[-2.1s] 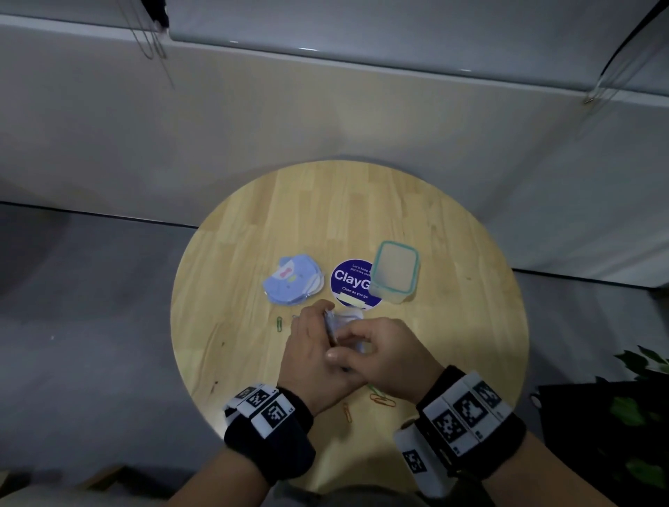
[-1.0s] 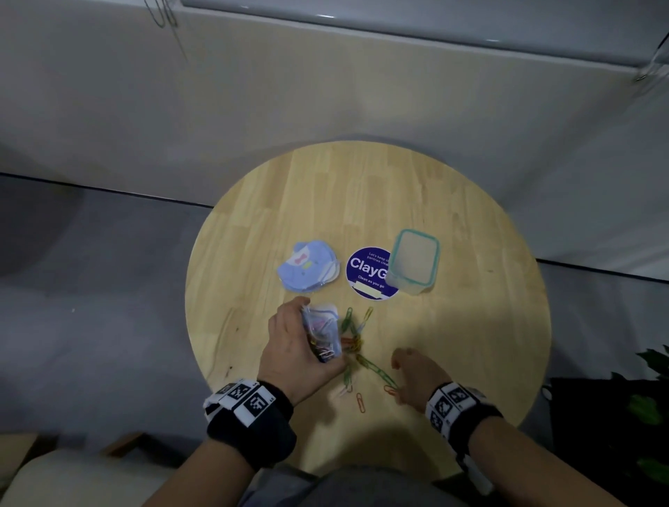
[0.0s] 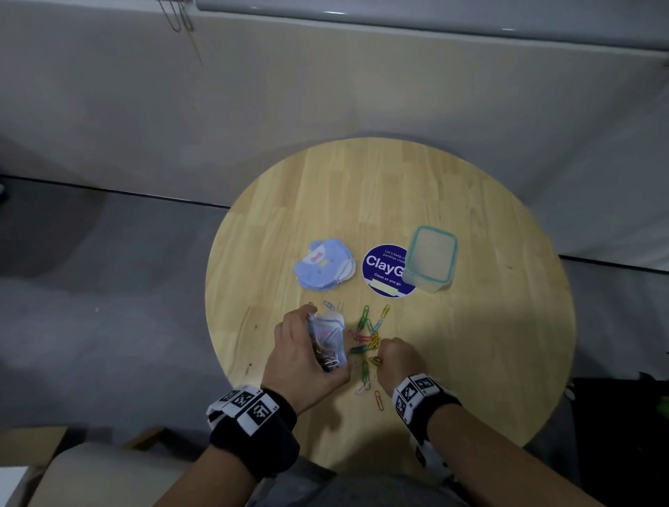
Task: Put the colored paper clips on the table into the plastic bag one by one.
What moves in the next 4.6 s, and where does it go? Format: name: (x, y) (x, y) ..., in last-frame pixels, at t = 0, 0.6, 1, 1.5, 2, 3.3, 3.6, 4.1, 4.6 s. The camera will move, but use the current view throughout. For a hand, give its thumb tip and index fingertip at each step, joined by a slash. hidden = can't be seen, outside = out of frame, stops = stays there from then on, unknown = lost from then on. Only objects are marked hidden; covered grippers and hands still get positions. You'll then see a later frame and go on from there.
small clear and blue plastic bag: (328, 341) (334, 346) (337, 346) (336, 349) (359, 333) (361, 317) (366, 325) (368, 328) (380, 335)
bunch of orange and yellow paper clips: (376, 361) (376, 360) (374, 346) (372, 324) (368, 294) hidden hidden hidden hidden
left hand: (347, 366)/(316, 312) (353, 370)/(323, 315) (356, 371)/(326, 316) (356, 373)/(326, 319) (380, 357)/(347, 303) (384, 341)/(349, 285) (389, 350)/(361, 295) (392, 355)/(365, 297) (399, 362)/(385, 303)
right hand: (384, 363)/(382, 356) (386, 363)/(382, 354) (382, 365)/(380, 358) (386, 362)/(381, 353) (361, 304)/(371, 293) (375, 318)/(361, 314) (387, 318)/(370, 319) (379, 320)/(370, 323) (379, 320)/(376, 312)

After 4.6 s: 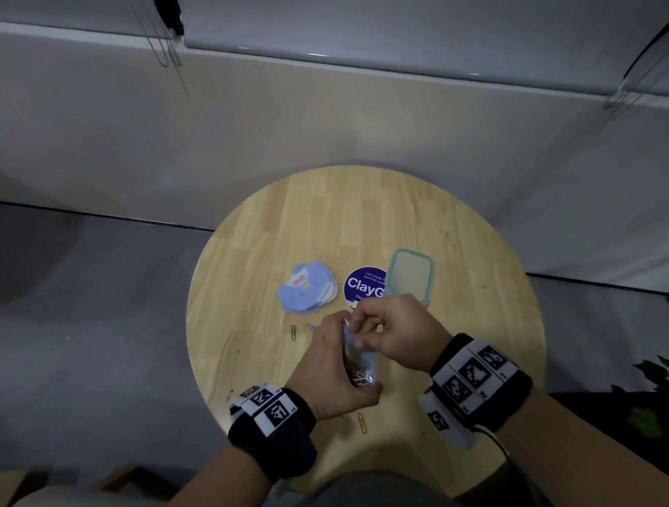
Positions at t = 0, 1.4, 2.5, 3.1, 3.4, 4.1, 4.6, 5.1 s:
small clear and blue plastic bag: (360, 356) (292, 372) (336, 354) (361, 338) (378, 350) (375, 340) (365, 325) (373, 326)
bunch of green, pink and blue paper clips: hidden (340, 363) (370, 339) (382, 329) (389, 335) hidden hidden hidden
left hand: (379, 383)/(364, 325) (310, 397)/(284, 348) (352, 380)/(329, 328) (377, 364)/(351, 305) (389, 378)/(371, 317) (404, 368)/(367, 315) (392, 357)/(360, 308) (369, 320)/(370, 316)
right hand: (359, 342)/(356, 334) (337, 383)/(339, 352) (382, 354)/(377, 344) (398, 335)/(392, 333) (399, 323)/(393, 324) (390, 312)/(385, 309) (373, 349)/(368, 345) (392, 314)/(395, 316)

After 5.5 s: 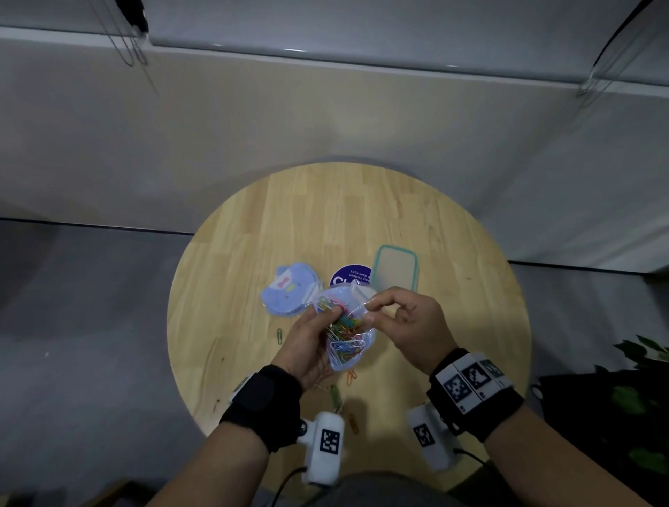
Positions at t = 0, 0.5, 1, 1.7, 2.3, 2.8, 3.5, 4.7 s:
small clear and blue plastic bag: (346, 326) (339, 330) (315, 338) (310, 373) (267, 388) (277, 382) (298, 379) (339, 334)
small green paper clip: (279, 336) (279, 336) (279, 336) (279, 336) (278, 332) (331, 366) hidden hidden
large green paper clip: (334, 396) (334, 396) (334, 396) (334, 396) (334, 396) (334, 396) (339, 375) hidden
left hand: (341, 309)/(355, 301) (330, 305)/(342, 308) (301, 304)/(308, 314) (334, 417)/(307, 321) (282, 410)/(270, 366) (290, 406)/(278, 359) (311, 405)/(297, 357) (358, 353)/(329, 316)
right hand: (368, 318)/(371, 312) (351, 332)/(352, 323) (344, 314)/(351, 314) (309, 356)/(312, 352) (313, 343)/(276, 332) (335, 391)/(329, 357) (344, 360)/(346, 360) (349, 314)/(339, 306)

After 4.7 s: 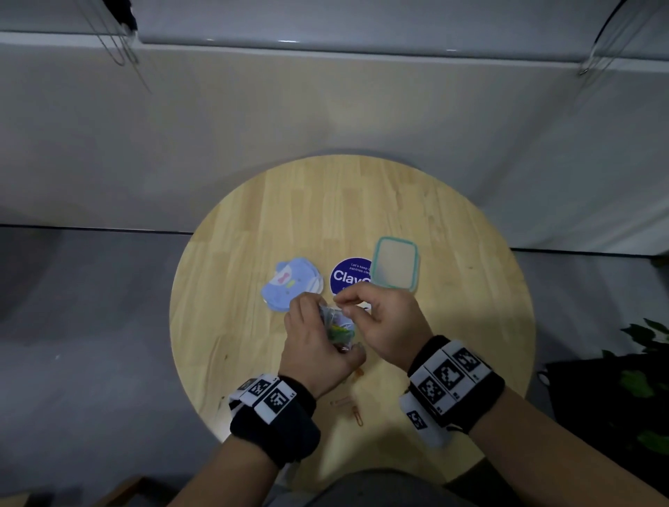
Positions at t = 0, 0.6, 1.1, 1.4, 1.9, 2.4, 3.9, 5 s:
small clear and blue plastic bag: (339, 327) (344, 318) (317, 314) (289, 341) (282, 349) (296, 348) (302, 357) (334, 314)
large green paper clip: hidden (343, 373) (343, 373) (343, 373) (337, 366) (349, 357) hidden hidden
left hand: (359, 346)/(328, 310) (359, 343)/(334, 304) (334, 333)/(306, 299) (308, 358)/(278, 327) (300, 368)/(271, 336) (317, 366)/(287, 334) (325, 374)/(292, 340) (359, 326)/(319, 294)
right hand: (347, 307)/(337, 300) (355, 304)/(348, 295) (361, 280)/(353, 278) (361, 377)/(367, 345) (347, 368)/(343, 356) (364, 364)/(366, 360) (349, 368)/(352, 363) (333, 299)/(332, 325)

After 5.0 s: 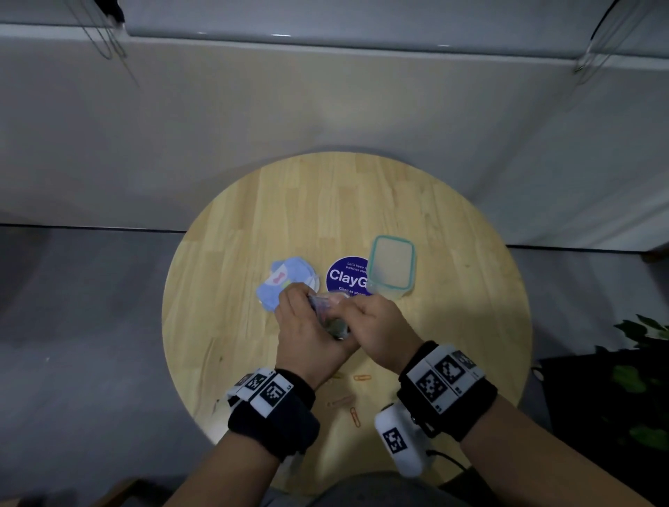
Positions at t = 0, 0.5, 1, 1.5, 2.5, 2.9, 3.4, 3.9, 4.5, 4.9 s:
small clear and blue plastic bag: (331, 316) (348, 331) (343, 342) (340, 332) (324, 336) (297, 341) (283, 374) (288, 369) (263, 365) (268, 366)
left hand: (357, 328)/(316, 296) (350, 348)/(343, 328) (352, 364)/(354, 348) (350, 357)/(353, 340) (346, 342)/(347, 335) (305, 353)/(306, 327) (288, 387)/(290, 364) (293, 383)/(296, 365) (270, 379)/(271, 356) (275, 379)/(277, 357)
right hand: (329, 301)/(329, 328) (353, 314)/(345, 314) (347, 333)/(351, 325) (347, 329)/(346, 312) (336, 328)/(327, 323) (355, 419)/(356, 372) (346, 378)/(345, 367) (346, 369)/(344, 356) (330, 374)/(299, 350) (337, 365)/(330, 360)

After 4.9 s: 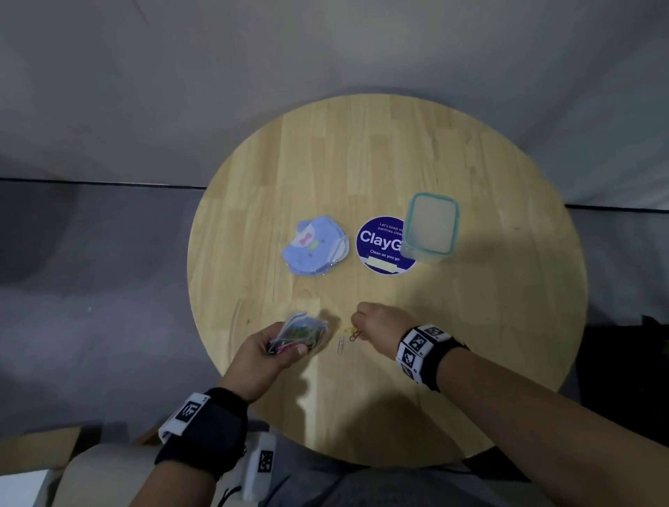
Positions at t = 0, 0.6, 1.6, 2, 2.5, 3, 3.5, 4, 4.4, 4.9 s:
small clear and blue plastic bag: (298, 333) (333, 330) (335, 317) (308, 330) (303, 330) (309, 334) (301, 335) (298, 337) (302, 336) (296, 335)
left hand: (305, 346)/(307, 324) (341, 345)/(341, 332) (344, 335)/(346, 309) (315, 346)/(317, 327) (312, 347)/(315, 323) (318, 351)/(319, 328) (311, 353)/(313, 330) (305, 355)/(307, 335) (308, 354)/(311, 334) (303, 353)/(305, 330)
right hand: (368, 332)/(361, 326) (354, 299)/(356, 295) (383, 300)/(389, 298) (374, 348)/(380, 342) (380, 343)/(377, 333) (371, 349)/(371, 346) (370, 356)/(368, 340) (376, 338)/(365, 326) (370, 340)/(365, 329) (357, 345)/(336, 339)

